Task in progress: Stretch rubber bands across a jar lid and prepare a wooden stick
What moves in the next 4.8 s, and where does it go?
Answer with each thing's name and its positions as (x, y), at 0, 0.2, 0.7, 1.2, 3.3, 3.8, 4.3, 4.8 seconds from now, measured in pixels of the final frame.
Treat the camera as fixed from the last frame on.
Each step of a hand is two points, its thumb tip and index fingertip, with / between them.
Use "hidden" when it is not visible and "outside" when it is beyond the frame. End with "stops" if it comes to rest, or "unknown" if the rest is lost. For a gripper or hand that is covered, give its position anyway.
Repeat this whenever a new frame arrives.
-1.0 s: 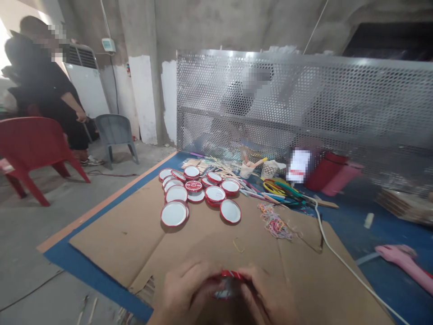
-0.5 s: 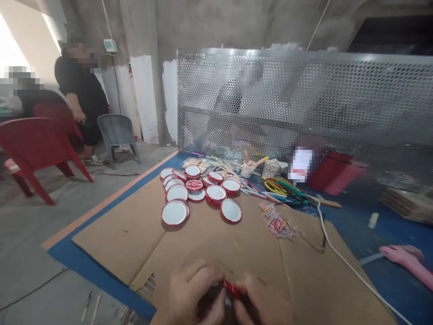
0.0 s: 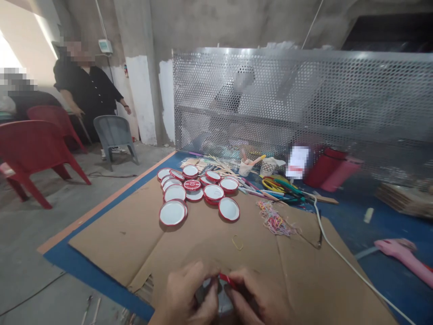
red-rimmed white jar lid with rubber bands: (218, 296) (217, 296) (222, 298) (220, 303) hidden (209, 282) (211, 285) (213, 293)
thin pink rubber band: hidden hidden hidden hidden hidden hidden (279, 231) (260, 238)
left hand: (208, 281)/(222, 279) (211, 278)/(224, 275) (212, 276)/(214, 288) (225, 297)/(219, 293) unknown
right hand: (231, 287)/(221, 287) (230, 282)/(218, 281) (232, 276)/(221, 284) (231, 282)/(218, 286) (268, 237)/(263, 245) (288, 230)/(288, 238) (275, 228)/(274, 234) (264, 238)/(262, 246)

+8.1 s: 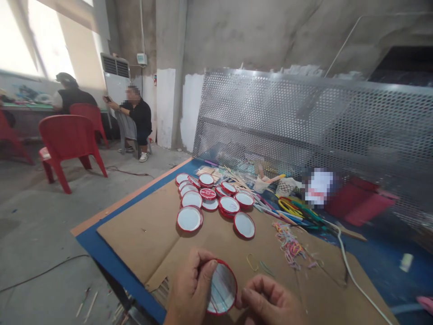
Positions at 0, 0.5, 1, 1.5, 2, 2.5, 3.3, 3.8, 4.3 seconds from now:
red-rimmed white jar lid with rubber bands: (219, 286) (219, 286) (220, 285) (227, 301) (239, 284) (234, 288) (234, 293) stops
thin pink rubber band: hidden hidden (238, 294) (238, 284) hidden hidden hidden hidden hidden
left hand: (217, 257)/(217, 269) (216, 259)/(218, 269) (215, 258)/(215, 267) (230, 275)/(231, 282) (226, 263)/(222, 266) (226, 264)/(224, 269) (226, 271)/(224, 275) (221, 268)/(219, 279) (219, 269)/(215, 280)

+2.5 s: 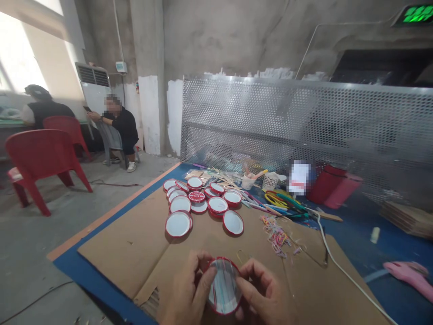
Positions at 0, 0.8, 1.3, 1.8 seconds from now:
left hand: (213, 264)/(214, 269) (213, 270)/(214, 275) (209, 268)/(209, 280) (208, 269)/(206, 281)

